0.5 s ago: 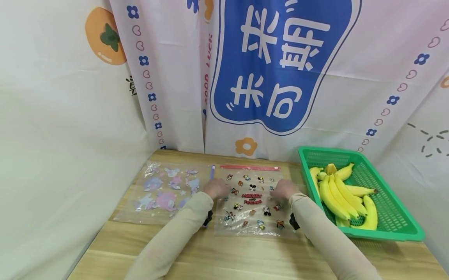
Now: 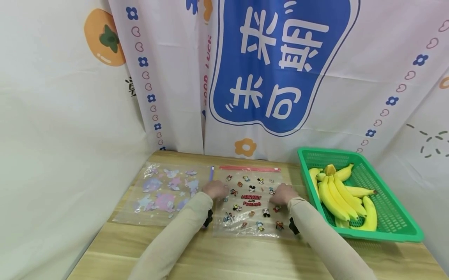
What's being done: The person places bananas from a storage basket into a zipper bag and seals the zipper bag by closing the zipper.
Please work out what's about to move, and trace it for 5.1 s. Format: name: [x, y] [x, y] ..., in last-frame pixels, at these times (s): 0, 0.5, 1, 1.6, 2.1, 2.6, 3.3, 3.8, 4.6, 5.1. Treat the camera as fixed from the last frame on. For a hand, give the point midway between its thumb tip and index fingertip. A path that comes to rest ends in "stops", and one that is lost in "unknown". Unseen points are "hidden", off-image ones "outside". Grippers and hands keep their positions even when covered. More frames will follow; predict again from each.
clear cartoon zipper bag with red zipper: [252, 201] [252, 199] [247, 198] [236, 194] [229, 195] [227, 196] [233, 202] [236, 202] [238, 200] [238, 199]
left hand: [219, 192] [219, 186] [221, 178] [217, 167] [213, 163] [213, 161] [235, 170] [239, 175] [244, 174] [247, 173]
right hand: [269, 199] [268, 201] [269, 197] [270, 171] [256, 177] [254, 186] [246, 189] stops

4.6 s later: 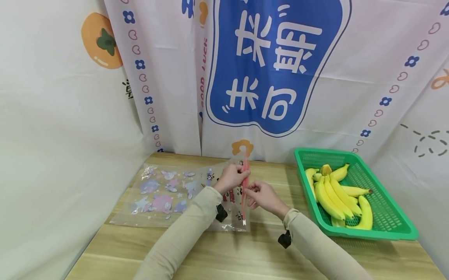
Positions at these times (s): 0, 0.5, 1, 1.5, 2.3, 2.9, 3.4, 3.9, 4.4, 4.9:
left hand: [241, 175] [244, 174] [242, 173] [236, 172] [231, 175] [225, 169] [216, 165] [217, 166] [228, 168] [225, 165]
right hand: [238, 191] [240, 190] [244, 190] [250, 189] [259, 183] [265, 181] [266, 183] [267, 183] [261, 185] [267, 186]

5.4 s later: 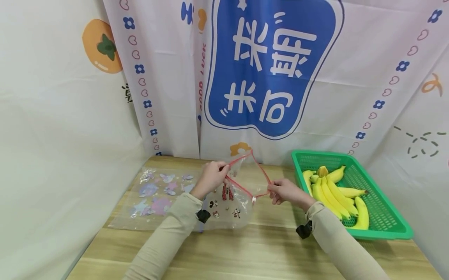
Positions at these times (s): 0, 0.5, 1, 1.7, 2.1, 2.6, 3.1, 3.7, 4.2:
right hand: [262, 189] [274, 176] [305, 170] [324, 170] [328, 173] [327, 178] [327, 180] [325, 183] [322, 185]

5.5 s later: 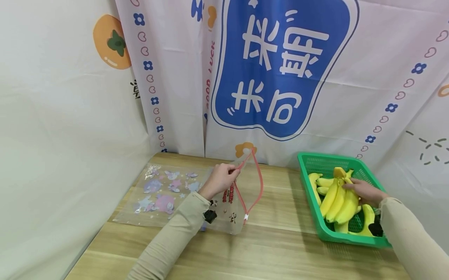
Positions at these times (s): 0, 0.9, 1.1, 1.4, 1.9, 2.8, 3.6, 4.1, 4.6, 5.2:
clear cartoon zipper bag with red zipper: [230, 198] [231, 199] [231, 199] [232, 198] [233, 198] [236, 199] [238, 196] [241, 194] stops
bunch of yellow bananas: [340, 200] [329, 184] [318, 180] [301, 179] [282, 177] [271, 181] [258, 194] [249, 197] [245, 198] [240, 202]
left hand: [234, 173] [236, 173] [236, 173] [237, 173] [238, 172] [242, 173] [243, 167] [245, 164] stops
right hand: [334, 183] [324, 170] [315, 167] [300, 163] [285, 159] [276, 163] [262, 176] [257, 183] [253, 186] [261, 179]

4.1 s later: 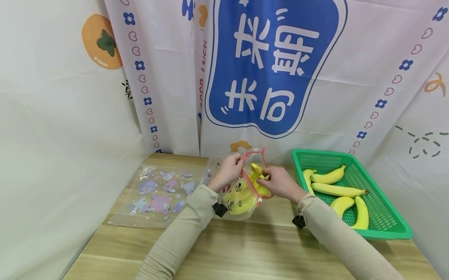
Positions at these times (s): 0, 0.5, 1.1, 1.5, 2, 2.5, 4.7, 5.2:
bunch of yellow bananas: [244, 195] [240, 197] [233, 200] stops
single yellow banana: [362, 215] [362, 215] [362, 215] [362, 215] [362, 215] [362, 215] [349, 218] [339, 218]
right hand: [252, 181] [248, 185] [256, 177] [288, 163] [314, 166] [328, 172] [341, 201] [338, 207]

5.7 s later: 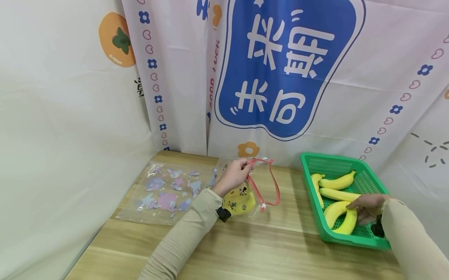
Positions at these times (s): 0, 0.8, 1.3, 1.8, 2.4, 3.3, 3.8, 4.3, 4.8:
single yellow banana: [349, 222] [347, 220] [345, 209] [340, 193] [320, 184] [288, 182] [274, 178] [266, 178] [263, 179]
right hand: [341, 211] [334, 204] [334, 193] [335, 175] [316, 166] [290, 165] [278, 165] [264, 167] [259, 172]

